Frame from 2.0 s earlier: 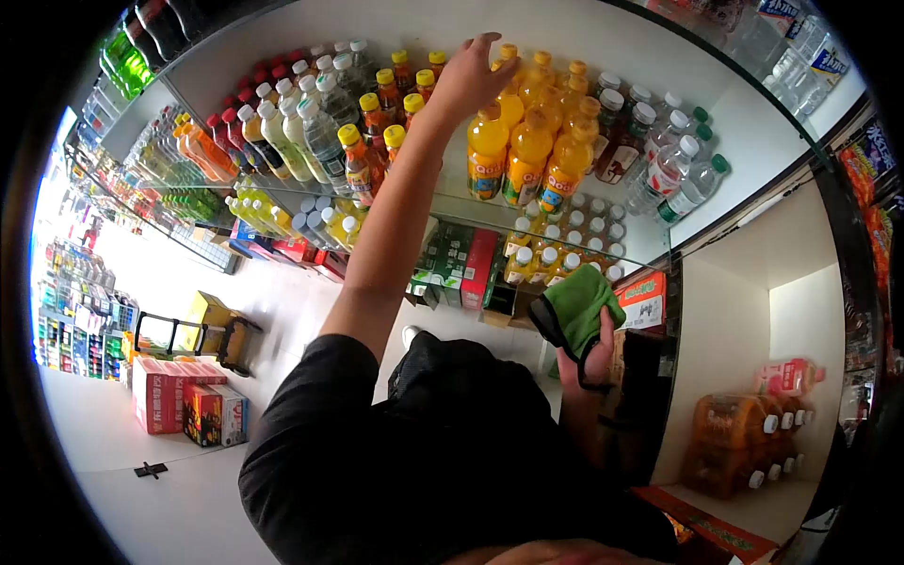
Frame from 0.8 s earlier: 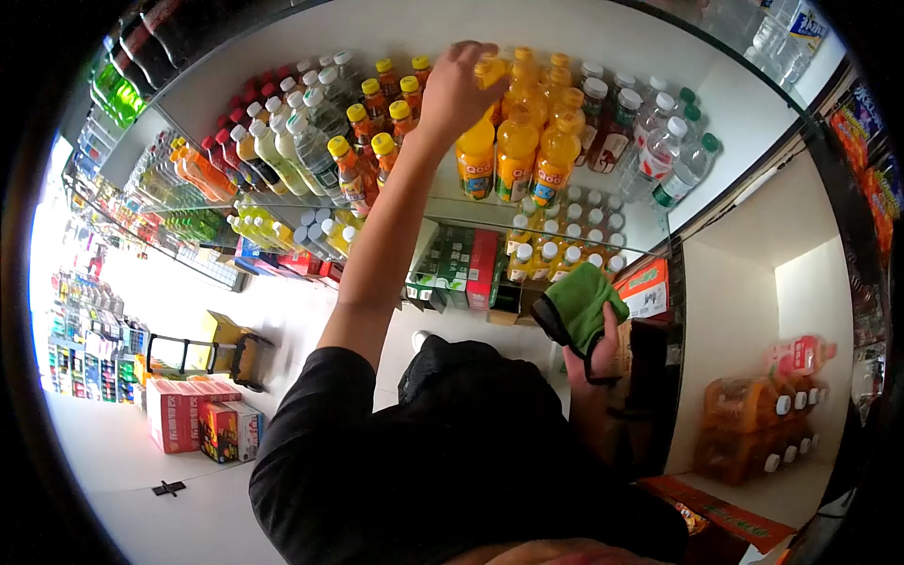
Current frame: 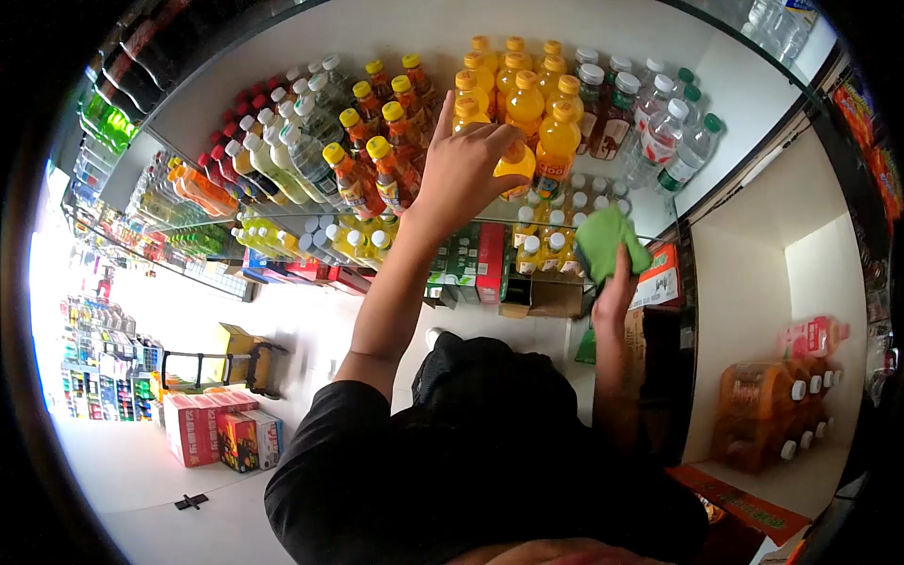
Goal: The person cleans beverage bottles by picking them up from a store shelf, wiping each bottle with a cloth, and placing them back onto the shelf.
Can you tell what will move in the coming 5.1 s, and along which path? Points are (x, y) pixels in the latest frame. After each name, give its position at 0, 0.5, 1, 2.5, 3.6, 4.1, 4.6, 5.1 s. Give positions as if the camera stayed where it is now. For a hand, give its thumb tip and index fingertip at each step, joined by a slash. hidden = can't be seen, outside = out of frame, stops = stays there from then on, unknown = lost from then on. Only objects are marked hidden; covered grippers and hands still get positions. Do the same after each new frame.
green cleaning cloth: (609, 243) (593, 160) (587, 159) (493, 302) (520, 281) (509, 333) (543, 309) (494, 297)
orange Qoo juice bottle: (514, 165) (515, 161) (517, 158) (505, 249) (466, 252) (470, 250) (458, 263) (470, 240)
left hand: (523, 175)/(516, 139) (527, 169)/(515, 116) (530, 167)/(507, 113) (467, 231)/(515, 236) (412, 214)/(469, 210) (401, 229)/(480, 209) (388, 227)/(462, 230) (424, 226)/(479, 222)
right hand: (625, 248)/(625, 237) (583, 151)/(580, 164) (571, 158)/(571, 156) (494, 342)/(479, 302) (512, 299)/(509, 267) (540, 293)/(494, 302) (538, 308)/(526, 293) (498, 307)/(500, 261)

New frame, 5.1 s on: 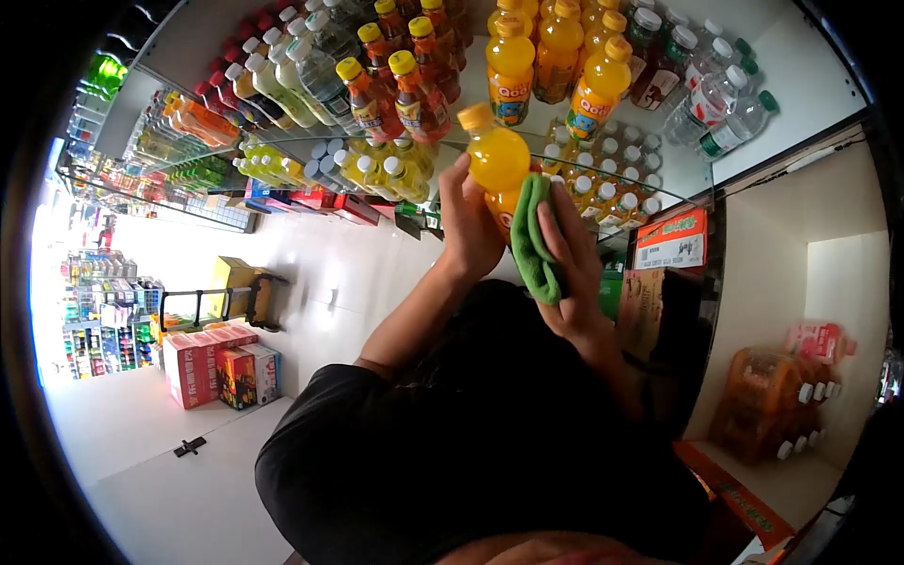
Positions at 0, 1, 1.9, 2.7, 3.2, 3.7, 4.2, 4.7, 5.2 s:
green cleaning cloth: (533, 240) (505, 259) (542, 266) (557, 220) (587, 258) (601, 256) (598, 253) (603, 257) (652, 158)
orange Qoo juice bottle: (504, 172) (500, 178) (533, 179) (563, 140) (559, 101) (552, 97) (553, 78) stops
left hand: (455, 151)/(519, 153) (474, 168)/(521, 169) (567, 210)/(547, 164) (575, 181)/(554, 131) (564, 134)/(534, 88) (554, 140)/(522, 102) (555, 124)/(526, 103) (552, 121)/(526, 113) (596, 171)/(578, 112)
right hand: (534, 252)/(545, 200) (505, 287)/(497, 235) (573, 239)/(540, 230) (579, 199)/(557, 190) (605, 258)/(586, 245) (622, 253)/(606, 241) (620, 248)/(604, 238) (618, 255)/(607, 243) (655, 161)/(660, 152)

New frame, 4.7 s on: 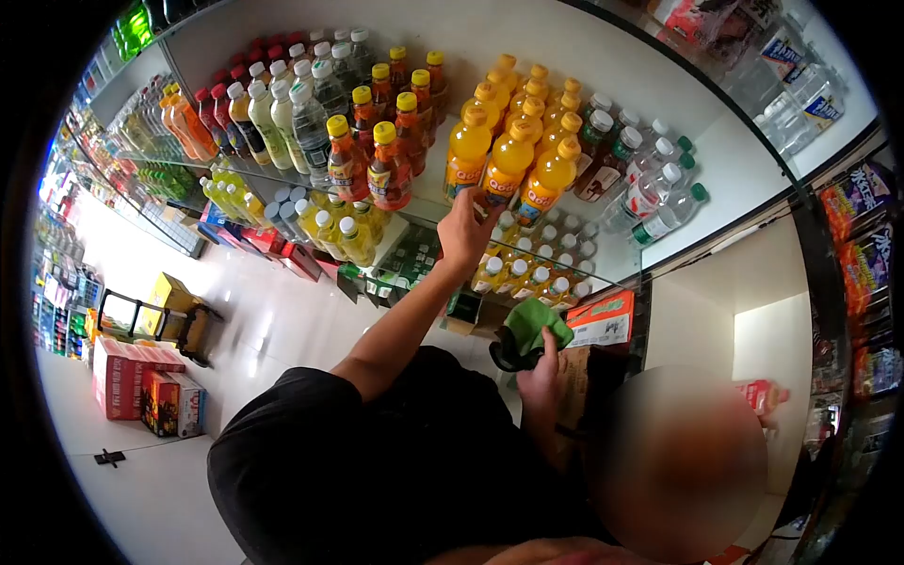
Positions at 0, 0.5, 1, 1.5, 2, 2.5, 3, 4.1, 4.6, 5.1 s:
green cleaning cloth: (533, 332) (584, 245) (574, 232) (567, 328) (542, 324) (512, 328) (525, 342) (504, 335) (517, 316) (538, 301)
orange Qoo juice bottle: (549, 181) (549, 181) (552, 198) (557, 281) (530, 273) (500, 247) (510, 259) (483, 250) (484, 277) (490, 304)
left hand: (501, 207)/(480, 197) (534, 254)/(525, 202) (532, 249)/(520, 201) (527, 321)/(539, 261) (509, 299)/(519, 260) (497, 297)/(486, 229) (507, 317)/(501, 248) (476, 284)/(473, 245) (487, 307)/(472, 261) (496, 346)/(491, 282)
right hand: (546, 330)/(537, 320) (587, 247)/(593, 240) (561, 226)/(566, 214) (563, 317)/(572, 299) (534, 332)/(559, 298) (487, 344)/(503, 308) (498, 340)/(507, 318) (483, 353)/(509, 306) (497, 330)/(502, 296) (517, 316)/(519, 284)

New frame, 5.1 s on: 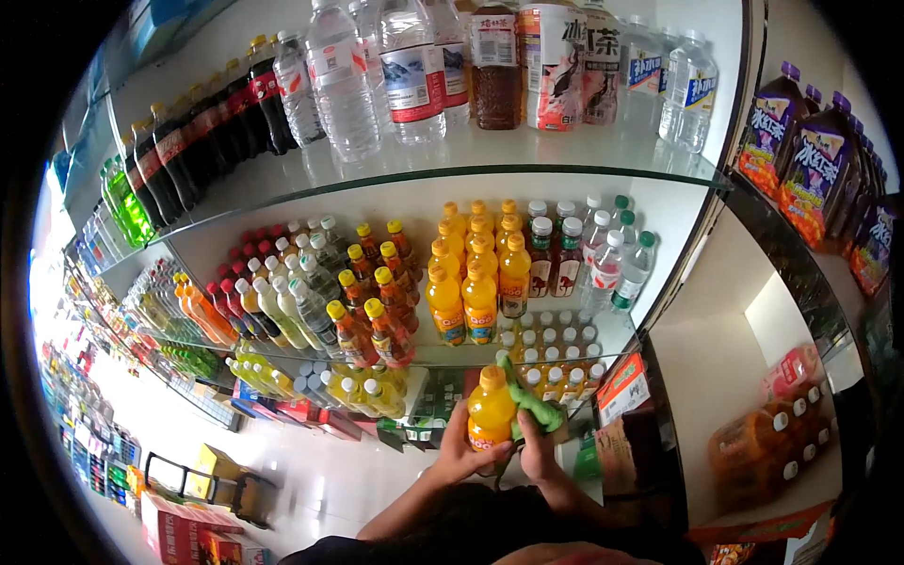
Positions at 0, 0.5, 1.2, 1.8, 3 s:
green cleaning cloth: (533, 401) (523, 423) (502, 424) (503, 443) (555, 418)
orange Qoo juice bottle: (490, 417) (476, 403) (447, 397) (454, 407) (500, 370)
left hand: (509, 447)/(489, 400) (487, 430)/(460, 388) (458, 404)/(446, 382) (468, 428)/(461, 383) (493, 369)/(501, 347)
right hand: (519, 418)/(514, 393) (512, 432)/(505, 408) (496, 438)/(489, 414) (516, 422)/(497, 412) (534, 424)/(547, 400)

